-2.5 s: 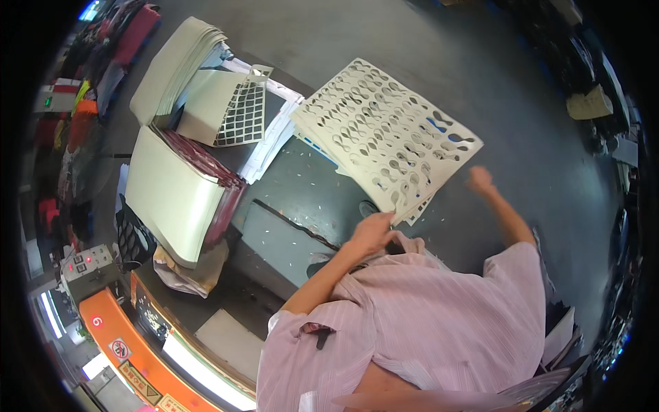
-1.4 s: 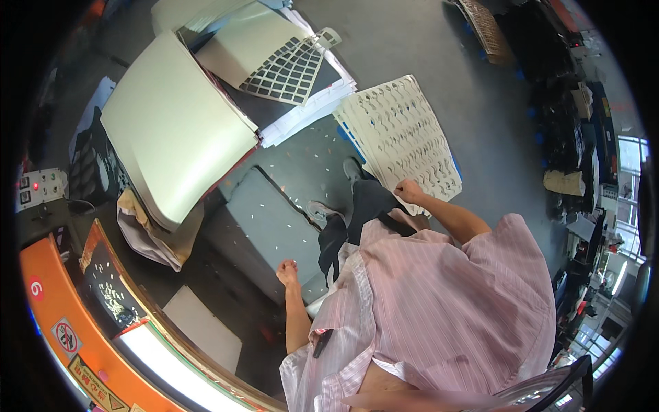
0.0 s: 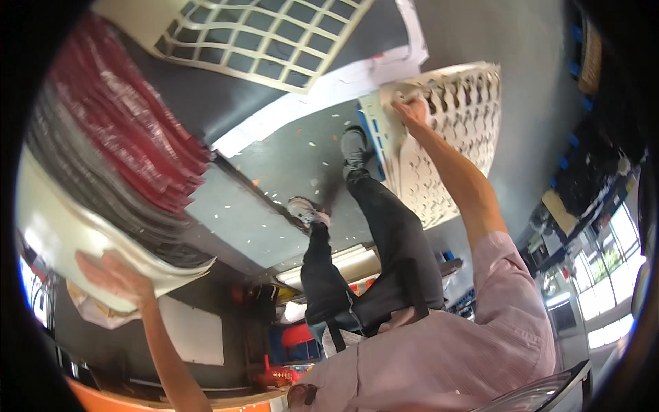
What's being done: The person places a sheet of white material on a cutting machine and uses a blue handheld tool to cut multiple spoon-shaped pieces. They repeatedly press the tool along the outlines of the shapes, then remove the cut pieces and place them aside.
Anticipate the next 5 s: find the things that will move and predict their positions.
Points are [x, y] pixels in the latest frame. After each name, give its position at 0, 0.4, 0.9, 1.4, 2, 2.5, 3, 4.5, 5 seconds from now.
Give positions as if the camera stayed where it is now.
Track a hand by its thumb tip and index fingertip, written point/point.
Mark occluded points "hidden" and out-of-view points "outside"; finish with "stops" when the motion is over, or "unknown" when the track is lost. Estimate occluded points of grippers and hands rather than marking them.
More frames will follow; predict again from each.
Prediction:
perforated cream scrap sheets: [445, 139] [439, 154] [439, 154] [439, 154] [439, 154] [439, 154] [439, 154] hidden hidden
bunch of glossy cream sheets: [67, 242] [67, 242] [70, 232] [57, 266] [64, 241] [60, 257] hidden outside outside
left hand: [103, 255]/[77, 253] [114, 246]/[84, 246] [124, 227]/[91, 230] [173, 313]/[130, 293] [123, 324]/[129, 308] [142, 322]/[140, 306] outside/[121, 407] outside outside
right hand: [392, 104]/[404, 106] [347, 126]/[360, 115] [210, 267]/[204, 247] [174, 320]/[188, 315] [210, 237]/[216, 216] [173, 290]/[198, 279] outside unknown

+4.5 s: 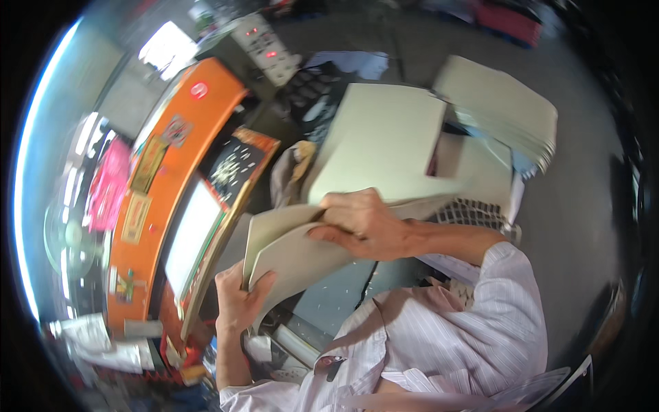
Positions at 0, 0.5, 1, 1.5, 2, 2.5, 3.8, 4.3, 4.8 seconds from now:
bunch of glossy cream sheets: [314, 247] [231, 310] [206, 302] [187, 257] [172, 261] [199, 239] [210, 242] [201, 242] [199, 248]
left hand: [275, 279]/[270, 271] [221, 330]/[221, 334] [208, 333]/[204, 326] [194, 303]/[194, 303] [138, 279]/[139, 279] [181, 289]/[177, 288] [200, 306]/[206, 306] [185, 295]/[191, 298] [185, 295]/[189, 298]
right hand: [314, 236]/[330, 227] [205, 293]/[217, 284] [187, 274]/[201, 273] [184, 234]/[191, 234] [229, 249]/[242, 248] [260, 231]/[269, 234] [251, 207]/[255, 195] [231, 195]/[239, 192] [228, 203]/[237, 201]

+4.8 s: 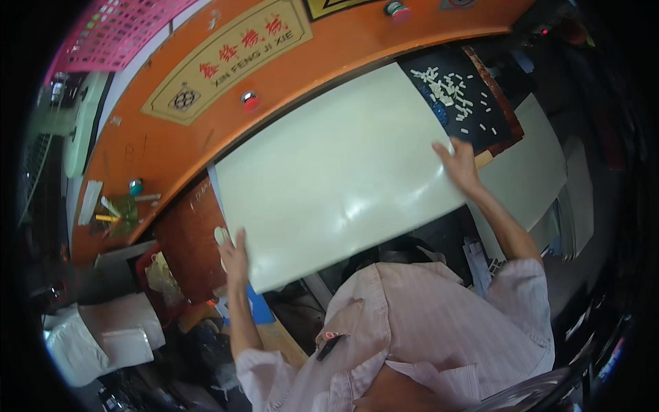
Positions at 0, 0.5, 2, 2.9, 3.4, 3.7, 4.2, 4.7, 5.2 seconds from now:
bunch of glossy cream sheets: [335, 175] [317, 148] [310, 145] [319, 144] stops
blue spoon-shaped cutting die: [438, 109] [438, 109] [438, 109] [438, 109] [430, 107] [431, 106] [393, 125] stops
left hand: [243, 231]/[244, 230] [233, 215]/[239, 211] [310, 181]/[316, 180] [299, 190]/[306, 191] [254, 227]/[260, 224] [221, 238]/[228, 239] [232, 231]/[236, 240] stops
right hand: [434, 144]/[437, 145] [415, 119]/[424, 110] [330, 166]/[314, 160] [352, 167]/[342, 158] [428, 124]/[435, 99] [425, 125]/[434, 100] [398, 131]/[394, 115] [400, 129]/[398, 119] [414, 111]/[417, 105]

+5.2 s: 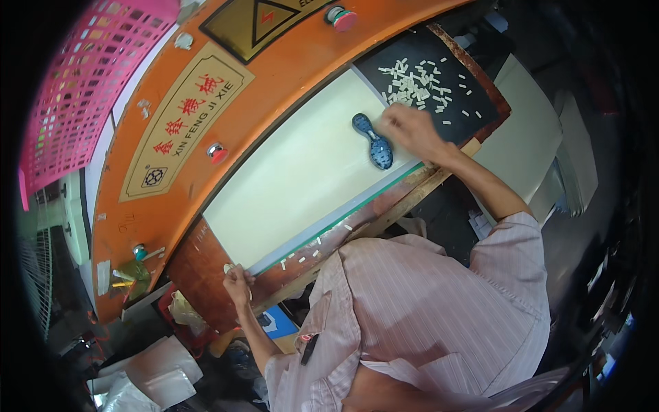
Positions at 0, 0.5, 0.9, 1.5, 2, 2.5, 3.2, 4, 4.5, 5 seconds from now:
bunch of glossy cream sheets: [304, 168] [304, 168] [304, 168] [304, 168] [304, 168] [304, 168] [304, 168] [299, 167] [304, 183] [303, 180]
blue spoon-shaped cutting die: [373, 141] [372, 141] [269, 214] [248, 235] [242, 226] [224, 200] [233, 208] [243, 217] [268, 238] [276, 215]
wooden sliding tray with cutting board: [314, 188] [314, 188] [314, 188] [314, 188] [307, 197] [284, 178] [269, 176] [255, 247] stops
left hand: [237, 265]/[242, 270] [238, 265]/[244, 271] [250, 260]/[254, 266] [255, 259]/[260, 264] [260, 271]/[264, 272] [243, 234]/[246, 236] [228, 224]/[235, 228] [237, 245]/[223, 226] [265, 270]/[256, 251] [267, 260]/[254, 248]
right hand: [390, 121]/[393, 113] [377, 167]/[375, 134] [282, 238]/[268, 205] [257, 260]/[244, 233] [250, 253]/[238, 225] [360, 32]/[364, 34] [282, 186]/[282, 182] [251, 246]/[241, 218] [272, 266]/[266, 237] [277, 248]/[274, 217]

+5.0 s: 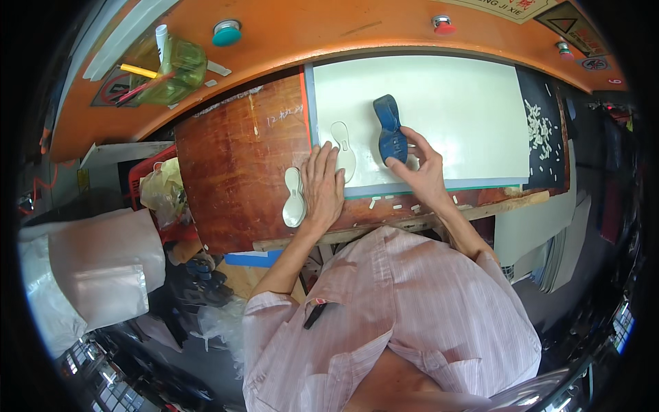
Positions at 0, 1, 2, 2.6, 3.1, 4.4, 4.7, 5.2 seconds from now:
blue spoon-shaped cutting die: [390, 131] [362, 125] hidden [359, 75] [361, 124] [385, 120] [378, 93] hidden
wooden sliding tray with cutting board: [391, 149] [402, 139] [427, 101] [417, 117] [404, 140] [402, 140] [404, 127] [409, 108]
left hand: [341, 171]/[334, 150] [335, 195]/[333, 182] [328, 108]/[326, 106] [338, 136]/[335, 131] [348, 149]/[332, 121] [354, 199]/[355, 191] [348, 167]/[349, 161] [346, 118]/[345, 116]
right hand: [386, 163]/[395, 132] [358, 155]/[371, 123] [485, 115]/[486, 111] [438, 141]/[438, 139] [361, 160]/[371, 124] [387, 150]/[399, 116] [380, 125]/[396, 94] [574, 109]/[572, 106]

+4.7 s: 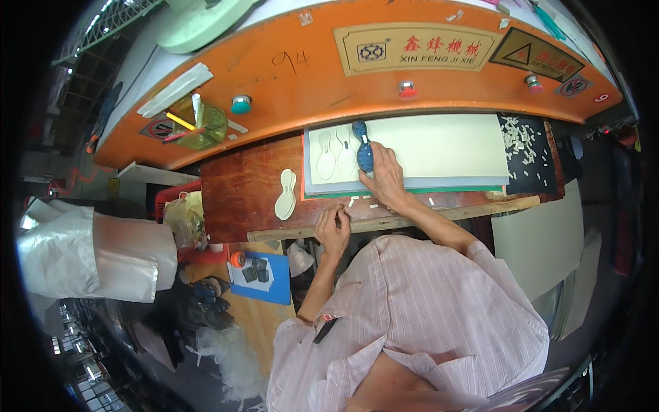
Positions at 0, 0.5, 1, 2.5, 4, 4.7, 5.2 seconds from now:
blue spoon-shaped cutting die: [364, 146] hidden hidden [370, 196] [402, 155] stops
wooden sliding tray with cutting board: [386, 173] [390, 156] [402, 142] [387, 199] [387, 199] [393, 193] [401, 172]
left hand: [339, 210]/[340, 205] [336, 169]/[336, 167] [329, 149]/[328, 149] [384, 228]/[366, 205] [366, 211]/[353, 184] [361, 238]/[361, 234] [352, 194]/[351, 191]
right hand: [363, 172]/[373, 143] [530, 111]/[530, 111] [437, 154]/[440, 146] [376, 209]/[376, 194] [408, 190]/[411, 172] [409, 186]/[418, 165] [539, 146]/[537, 146]

